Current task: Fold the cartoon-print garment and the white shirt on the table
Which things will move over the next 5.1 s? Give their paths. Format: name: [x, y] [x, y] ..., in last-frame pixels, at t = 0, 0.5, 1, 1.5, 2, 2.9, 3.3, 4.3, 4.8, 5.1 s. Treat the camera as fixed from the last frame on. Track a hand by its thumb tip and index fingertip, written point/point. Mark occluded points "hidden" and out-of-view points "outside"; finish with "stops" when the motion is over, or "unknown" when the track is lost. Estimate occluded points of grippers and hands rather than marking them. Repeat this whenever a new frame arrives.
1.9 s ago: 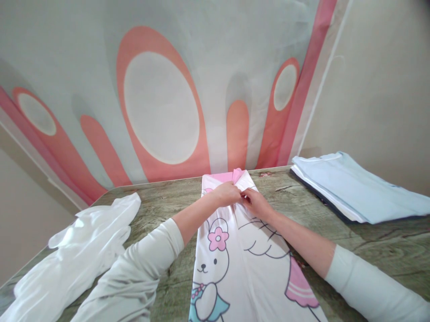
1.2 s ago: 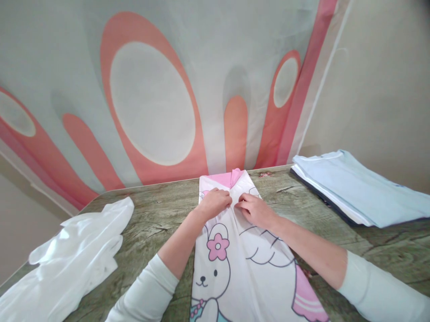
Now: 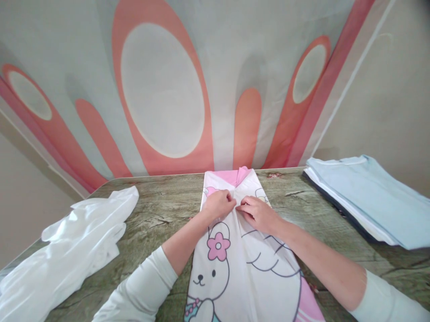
left hand: [233, 200]/[231, 202] [230, 198]/[231, 201] [236, 201]/[231, 201] [231, 201]/[232, 199] [230, 202]/[231, 196] [234, 201]/[235, 202] [231, 200]/[232, 202] [233, 199]/[230, 204] [233, 204]/[232, 205] [237, 214]/[231, 218]
right hand: [244, 211]/[236, 212] [239, 215]/[235, 212] [243, 211]/[237, 212] [245, 211]/[239, 211] [245, 211]/[239, 211] [245, 210]/[239, 210] [245, 209]/[238, 209] [240, 213]/[234, 209] [241, 223]/[235, 210] [241, 227]/[235, 210]

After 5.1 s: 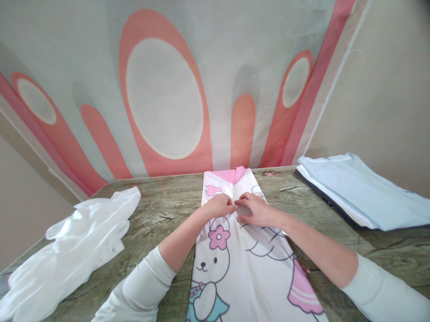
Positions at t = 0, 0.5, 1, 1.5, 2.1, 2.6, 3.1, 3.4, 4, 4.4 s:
left hand: [235, 208]/[230, 212] [238, 216]/[230, 219] [234, 215]/[227, 219] [234, 215]/[228, 219] [233, 215]/[226, 216] [233, 215]/[227, 218] [233, 219]/[233, 223] [235, 221]/[233, 212] [239, 227]/[237, 208] [239, 227]/[238, 208]
right hand: [239, 220]/[234, 205] [244, 216]/[242, 212] [242, 216]/[241, 218] [241, 219]/[241, 219] [240, 218]/[239, 219] [242, 224]/[239, 221] [239, 224]/[238, 215] [243, 215]/[238, 212] [239, 206]/[233, 203] [238, 204]/[232, 203]

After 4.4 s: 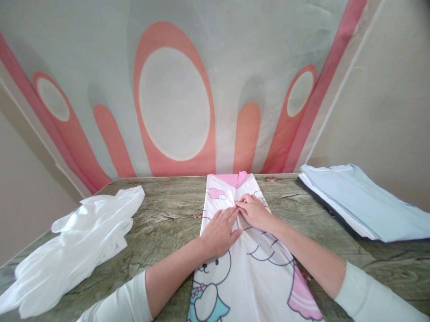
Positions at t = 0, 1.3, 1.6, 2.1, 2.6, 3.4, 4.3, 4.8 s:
left hand: [242, 231]/[241, 211] [243, 232]/[241, 215] [243, 234]/[241, 215] [247, 241]/[242, 216] [247, 241]/[243, 217] [258, 296]/[254, 252] [248, 274]/[256, 275] [255, 303]/[254, 305]
right hand: [240, 208]/[235, 206] [235, 194]/[239, 199] [236, 195]/[238, 197] [235, 209]/[231, 198] [239, 207]/[233, 197] [243, 225]/[233, 211] [256, 241]/[247, 249] [259, 241]/[251, 250]

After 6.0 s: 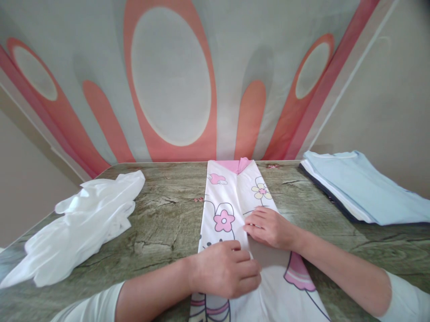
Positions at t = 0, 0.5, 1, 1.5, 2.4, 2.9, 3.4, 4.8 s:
pink and white cartoon-print garment: [245, 230] [244, 230] [244, 230] [244, 230] [245, 231] [245, 231] [246, 232] [243, 210]
left hand: [255, 281]/[252, 279] [240, 235]/[244, 222] [241, 241]/[247, 224] [243, 244]/[247, 224] unknown
right hand: [248, 230]/[247, 232] [250, 232]/[252, 235] [253, 245]/[252, 249] [251, 254]/[255, 260] [258, 274]/[257, 276] [259, 284]/[261, 287] [260, 270]/[254, 269] [246, 201]/[245, 186]

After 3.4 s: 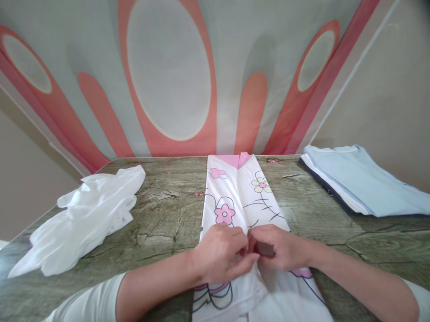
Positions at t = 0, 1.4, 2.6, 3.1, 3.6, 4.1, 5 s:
pink and white cartoon-print garment: [246, 224] [243, 203] [243, 196] stops
left hand: [253, 258]/[243, 256] [242, 224]/[243, 203] [237, 233]/[238, 233] [243, 244]/[242, 238] [230, 222]/[237, 215] [239, 226]/[241, 226] [247, 238]/[253, 240]
right hand: [259, 259]/[254, 258] [246, 195]/[245, 181] [246, 208]/[239, 209] [248, 210]/[240, 210] [247, 211]/[241, 210] [247, 210]/[239, 208] [246, 205]/[239, 205]

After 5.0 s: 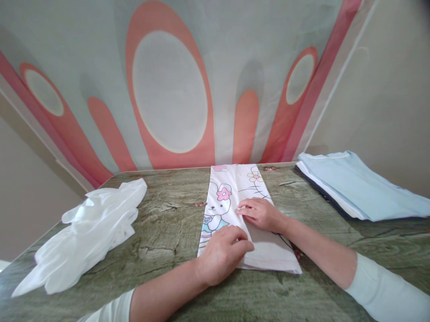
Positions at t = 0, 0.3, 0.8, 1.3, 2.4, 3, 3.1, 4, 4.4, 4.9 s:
left hand: [245, 248]/[252, 250] [246, 250]/[253, 250] [246, 249]/[253, 250] [242, 263]/[243, 241] [208, 261]/[219, 242] [195, 261]/[200, 267] [195, 259]/[202, 264] [200, 261]/[205, 261] [197, 264]/[200, 264] [197, 266]/[198, 270]
right hand: [244, 215]/[238, 215] [245, 216]/[242, 217] [242, 231]/[243, 233] [245, 238]/[248, 240] [252, 239]/[243, 239] [253, 246]/[248, 247] [252, 246]/[248, 247] [251, 251]/[245, 248] [252, 254]/[251, 253] [257, 261]/[255, 259]

